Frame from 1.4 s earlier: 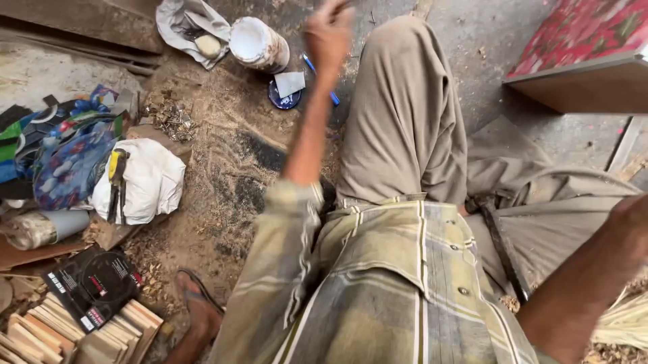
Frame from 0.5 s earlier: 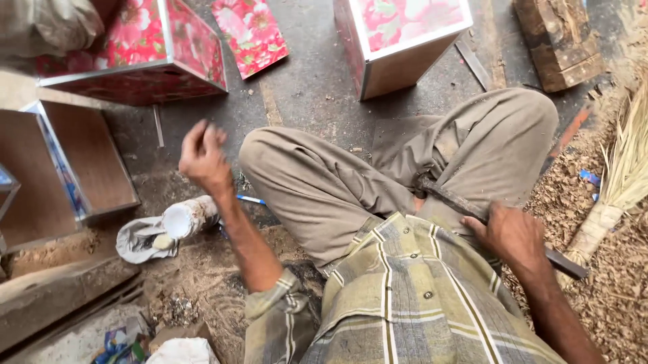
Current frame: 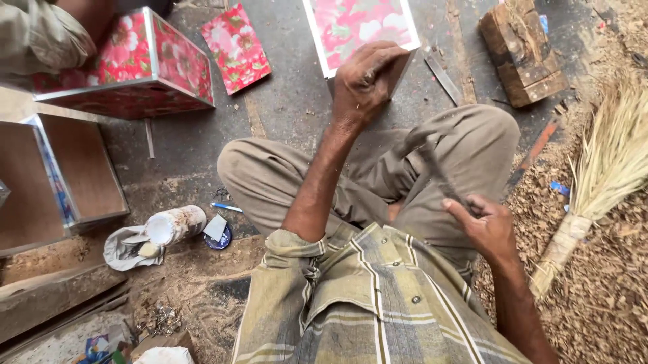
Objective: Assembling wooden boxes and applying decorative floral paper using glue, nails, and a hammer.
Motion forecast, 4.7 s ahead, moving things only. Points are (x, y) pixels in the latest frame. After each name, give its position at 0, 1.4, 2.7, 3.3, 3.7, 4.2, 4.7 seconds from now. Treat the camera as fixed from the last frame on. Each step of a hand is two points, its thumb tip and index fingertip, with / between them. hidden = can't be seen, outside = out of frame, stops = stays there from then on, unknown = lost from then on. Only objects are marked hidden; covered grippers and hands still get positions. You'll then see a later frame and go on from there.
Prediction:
red floral wooden box: (359, 35) (364, 40) (356, 41) (353, 49) (354, 53) (348, 91) (348, 91)
claw hammer: (448, 187) (474, 75) (459, 72) (474, 59) (467, 55) (470, 216) (450, 196)
left hand: (392, 61)/(402, 47) (386, 60)/(392, 45) (390, 65)/(403, 4) (389, 66)/(404, 15) (399, 58)/(413, 8) (210, 167)/(206, 158) (232, 170)/(224, 165)
right hand: (447, 208)/(456, 213) (470, 99)/(483, 86) (493, 92)/(514, 70) (476, 82)/(487, 66) (476, 88)/(489, 79) (447, 236)/(463, 235) (438, 225)/(460, 216)

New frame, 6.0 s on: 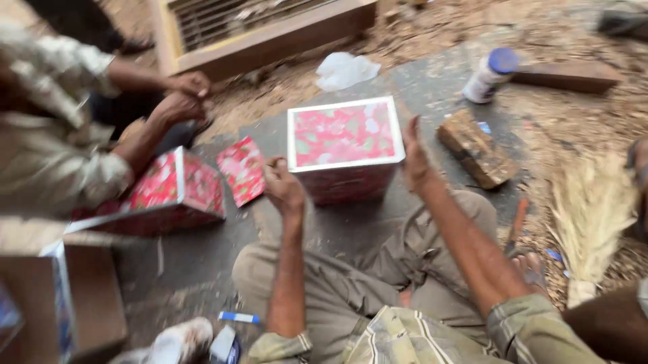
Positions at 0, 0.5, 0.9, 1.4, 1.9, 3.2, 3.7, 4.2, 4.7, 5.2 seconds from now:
red floral wooden box: (344, 147) (347, 176) (354, 182) (349, 195) (351, 195) (351, 195) (351, 195) (350, 198) stops
claw hammer: hidden hidden hidden hidden hidden (384, 168) (386, 168) (380, 148) (392, 142) (368, 147)
left hand: (276, 157)/(278, 157) (283, 200)/(284, 194) (306, 198)/(308, 192) (340, 123)/(340, 121) (346, 124)/(347, 120) (349, 127)/(352, 122) (354, 134)/(350, 121) (355, 135)/(349, 121) (362, 140)/(341, 115) (368, 141)/(342, 115)
right hand: (413, 118)/(383, 120) (401, 153)/(407, 142) (369, 161)/(372, 132) (360, 165)/(364, 138) (365, 174)/(374, 145) (400, 173)/(402, 183) (400, 173)/(401, 187) (413, 154)/(418, 149) (423, 157)/(426, 151) (407, 153)/(410, 148)

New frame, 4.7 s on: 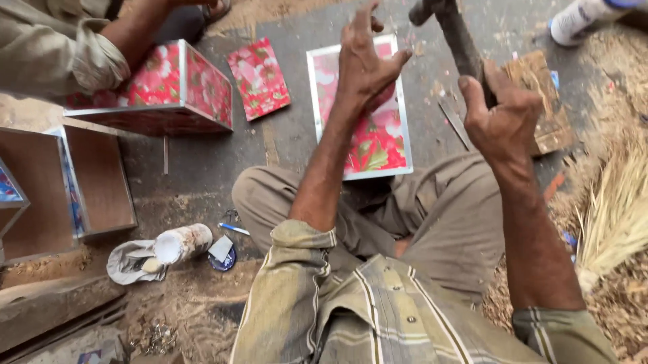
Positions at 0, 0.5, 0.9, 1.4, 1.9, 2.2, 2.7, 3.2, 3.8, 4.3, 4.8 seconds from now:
claw hammer: (464, 53) (438, 53) (440, 44) (423, 54) (448, 89) (428, 104) (444, 124) (449, 202) stops
left hand: (395, 49)/(378, 6) (403, 51)/(380, 6) (399, 49)/(372, 4) (401, 56)/(364, 15) (403, 60)/(368, 8) (404, 55)/outside (400, 79)/(367, 25) (319, 192)/(300, 152) (346, 122)/(338, 89) (357, 120)/(343, 86) (299, 88)/(298, 74)
right hand: (468, 86)/(472, 79) (451, 77)/(456, 71) (440, 79)/(449, 62) (446, 76)/(457, 74) (447, 89)/(446, 104) (436, 96)/(426, 105) (439, 117)/(439, 130) (419, 156)/(427, 134) (386, 141)/(396, 109) (379, 128)/(389, 106) (411, 192)/(425, 165)

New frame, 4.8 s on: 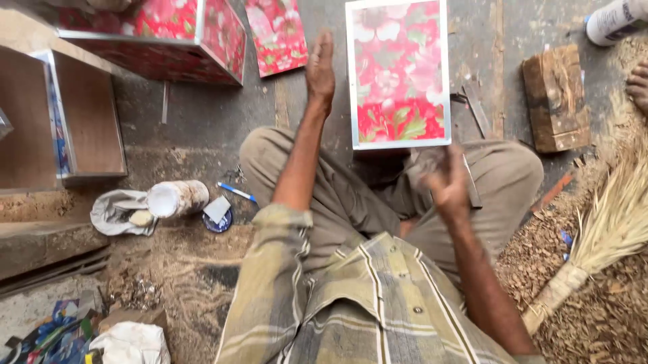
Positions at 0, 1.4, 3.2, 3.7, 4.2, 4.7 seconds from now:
red floral wooden box: (398, 79) (380, 81) hidden (384, 89) (379, 90) (404, 68)
left hand: (326, 38)/(325, 25) (292, 61)/(308, 77) unknown
right hand: (427, 159)/(444, 134) (432, 102)/(412, 108) (469, 132)/(474, 125) (469, 129)/(474, 130) (474, 132)/(469, 127) (483, 125)/(485, 120)

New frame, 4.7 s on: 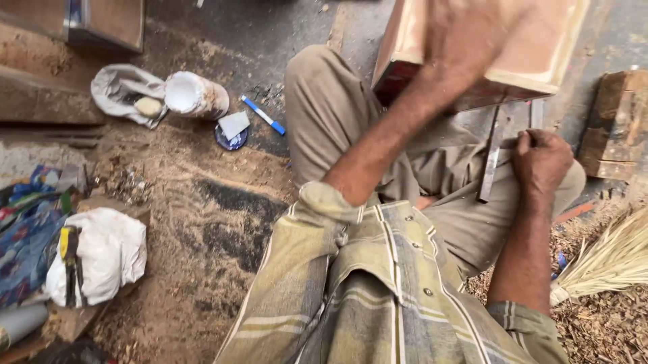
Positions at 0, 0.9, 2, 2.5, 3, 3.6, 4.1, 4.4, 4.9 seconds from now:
red floral wooden box: (484, 49) (450, 47) stops
open white glue jar: (195, 96) (195, 96) (168, 109) (191, 70) (242, 38) (253, 35) (184, 107) (153, 102) (153, 102)
small grey glue spreader card: (234, 124) (234, 124) (228, 127) (200, 65) (279, 29) (521, 7) outside (523, 9) outside
left hand: (574, 123)/(606, 83) (207, 146)/(156, 147) (219, 111)/(158, 107) (250, 78)/(174, 51) (294, 57)/(220, 6) (291, 63)/(225, 31) (212, 106)/(163, 114) (222, 116)/(171, 126) (332, 68)/(311, 56)
right hand: (527, 136)/(531, 132) (487, 75)/(492, 31) (246, 123)/(246, 125) (233, 51)/(223, 46) (309, 18)/(297, 19) (537, 19)/(535, 30) outside outside/(536, 9) outside

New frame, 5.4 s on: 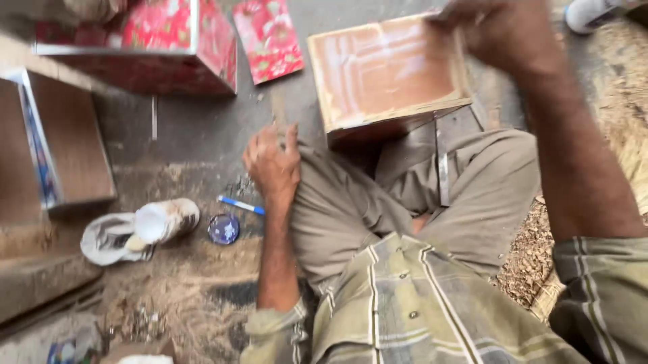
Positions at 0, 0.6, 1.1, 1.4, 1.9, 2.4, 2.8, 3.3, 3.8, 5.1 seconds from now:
small grey glue spreader card: (375, 76) (415, 129) hidden hidden hidden (347, 129) (355, 133) (395, 107) (440, 77) (228, 211)
left hand: (295, 127)/(279, 129) (285, 136)/(269, 136) (280, 132)/(268, 138) (284, 135)/(267, 137) (281, 140)/(264, 143) (280, 137)/(264, 140) (277, 136)/(262, 136) (276, 135)/(260, 134) (280, 137)/(268, 139) (245, 223)/(249, 219)

